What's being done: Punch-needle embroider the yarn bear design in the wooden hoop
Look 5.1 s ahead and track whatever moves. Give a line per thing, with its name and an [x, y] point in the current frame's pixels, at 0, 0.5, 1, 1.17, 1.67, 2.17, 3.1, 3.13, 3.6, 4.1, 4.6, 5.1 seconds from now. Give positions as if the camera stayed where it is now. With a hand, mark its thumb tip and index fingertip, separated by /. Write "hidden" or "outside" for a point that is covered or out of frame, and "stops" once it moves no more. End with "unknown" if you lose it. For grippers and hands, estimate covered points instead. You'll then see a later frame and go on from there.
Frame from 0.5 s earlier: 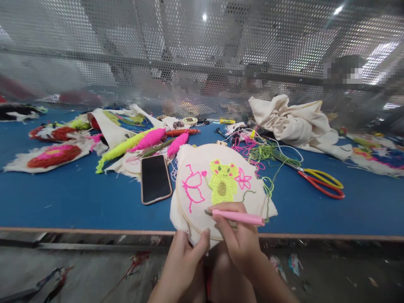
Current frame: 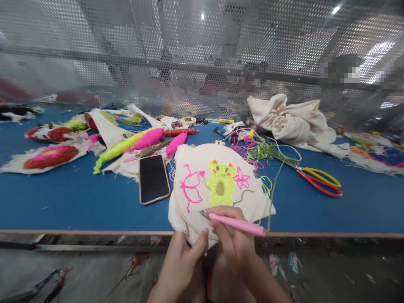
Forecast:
wooden hoop with embroidered bear fabric: [218, 191] [219, 190] [218, 190] [218, 190] [221, 187] [219, 190] [219, 189] [219, 189] [219, 189] [220, 191] [217, 192] [221, 202]
pink punch needle: [235, 223] [234, 225] [239, 233] [239, 234] [219, 226] [236, 238] [239, 234] [239, 233] [217, 222] [238, 221] [209, 202] [195, 202]
left hand: [206, 230]/[198, 244] [208, 230]/[203, 236] [209, 230]/[202, 235] [209, 230]/[201, 233] [210, 232]/[205, 245] [206, 232]/[199, 247] unknown
right hand: [213, 224]/[212, 214] [213, 224]/[209, 215] [215, 230]/[213, 220] [216, 230]/[214, 220] [205, 225]/[199, 220] [215, 235]/[206, 228] [218, 234]/[206, 231] [218, 234]/[206, 231] [207, 229]/[199, 228] [221, 228]/[210, 227] [206, 223]/[201, 224] [197, 219]/[202, 218]

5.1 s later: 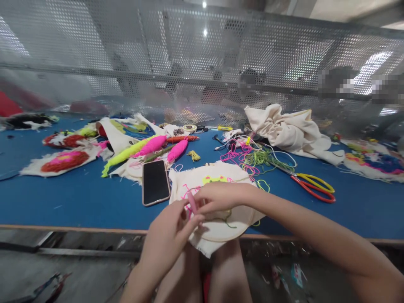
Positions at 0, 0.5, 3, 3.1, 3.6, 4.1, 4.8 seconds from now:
pink punch needle: [192, 203] [188, 212] [191, 203] [190, 202] [189, 198] stops
scissors with red and yellow handles: [306, 182] [306, 182] [265, 257] [265, 256] [261, 254] stops
left hand: [198, 215]/[194, 212] [195, 218]/[196, 220] [196, 210]/[189, 182] [195, 208]/[186, 180] [195, 203]/[184, 178] stops
right hand: [194, 218]/[199, 218] [294, 204]/[291, 205] [278, 265]/[269, 246] [278, 268]/[267, 249] [273, 263]/[263, 246] [269, 261]/[261, 247] [273, 264]/[262, 247]

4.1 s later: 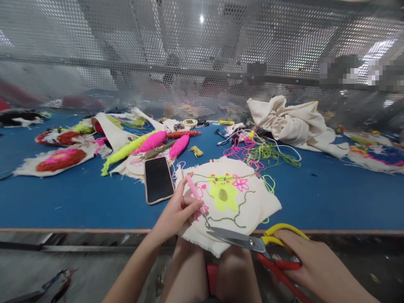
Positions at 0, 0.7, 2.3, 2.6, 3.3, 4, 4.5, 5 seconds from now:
pink punch needle: [195, 194] [196, 193] [197, 189] [204, 163] [200, 148] [201, 154] [202, 148] [199, 140]
scissors with red and yellow handles: [267, 248] [267, 249] [316, 213] [312, 204] [302, 182] stops
left hand: [204, 200]/[190, 176] [204, 200]/[190, 176] [205, 191]/[200, 183] [212, 172]/[209, 161] [209, 149]/[204, 141] [208, 154]/[205, 152] [211, 154]/[203, 142] [206, 150]/[198, 145]
right hand: [279, 256]/[270, 242] [282, 259]/[270, 243] [319, 219]/[332, 232] unknown

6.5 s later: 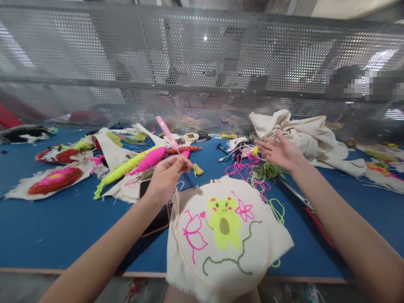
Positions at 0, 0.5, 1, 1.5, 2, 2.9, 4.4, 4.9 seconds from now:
wooden hoop with embroidered bear fabric: [224, 234] [224, 234] [224, 234] [225, 233] [231, 228] [235, 235] [238, 238] [243, 236]
pink punch needle: [168, 135] [97, 132] [222, 180] [250, 168] [252, 168] [229, 167] [215, 187] [232, 177]
olive green yarn: [266, 169] [275, 167] stops
left hand: [186, 157]/[187, 163] [132, 137]/[140, 139] [210, 209]/[207, 216] [199, 191]/[190, 196] [210, 196]/[212, 185] [209, 215]/[220, 184] [209, 208]/[216, 192] [202, 195]/[213, 181]
right hand: [276, 131]/[265, 139] [302, 122]/[303, 128] [219, 205]/[217, 199] [247, 161]/[246, 174] [243, 170]/[247, 176] [215, 176]/[217, 178] [203, 195]/[206, 197] [216, 183]/[215, 187]

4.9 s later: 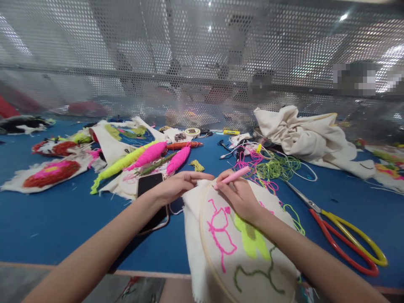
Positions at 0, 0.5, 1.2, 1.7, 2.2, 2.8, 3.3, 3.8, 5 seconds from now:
wooden hoop with embroidered bear fabric: [244, 237] [245, 241] [244, 241] [244, 241] [243, 238] [242, 238] [241, 239] [240, 239] [239, 246]
pink punch needle: [234, 176] [233, 178] [230, 180] [228, 180] [230, 179] [235, 181] [236, 179] [222, 176] [208, 177]
left hand: [202, 194]/[214, 179] [214, 195]/[215, 182] [213, 191]/[213, 186] [208, 192]/[215, 187] [203, 190]/[215, 184] [212, 203]/[215, 185] [212, 204]/[215, 184] [205, 183]/[213, 186] [216, 176]/[212, 181]
right hand: [218, 182]/[216, 187] [216, 184]/[217, 188] [214, 187]/[215, 191] [214, 187]/[214, 191] [216, 186]/[215, 190] [222, 187]/[219, 191] [223, 185]/[221, 189] [211, 186]/[214, 190] [218, 168]/[211, 162]

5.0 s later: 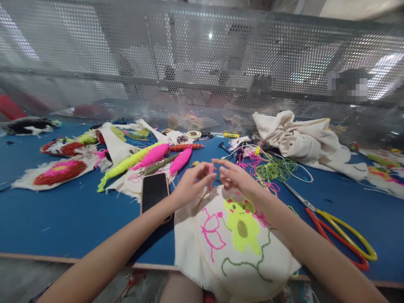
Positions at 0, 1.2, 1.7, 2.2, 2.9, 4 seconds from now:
wooden hoop with embroidered bear fabric: [239, 238] [239, 238] [239, 238] [238, 232] [242, 228] [243, 228]
pink punch needle: [210, 175] [210, 175] [213, 174] [223, 185] [235, 188] [232, 193]
left hand: [217, 174]/[214, 179] [217, 175]/[214, 178] [211, 173]/[212, 171] [209, 203]/[199, 206] [212, 202]/[212, 199] [213, 203]/[208, 198]
right hand: [219, 167]/[212, 162] [224, 151]/[220, 152] [209, 189]/[210, 190] [216, 192]/[215, 195] [223, 193]/[219, 195] [224, 196]/[223, 200]

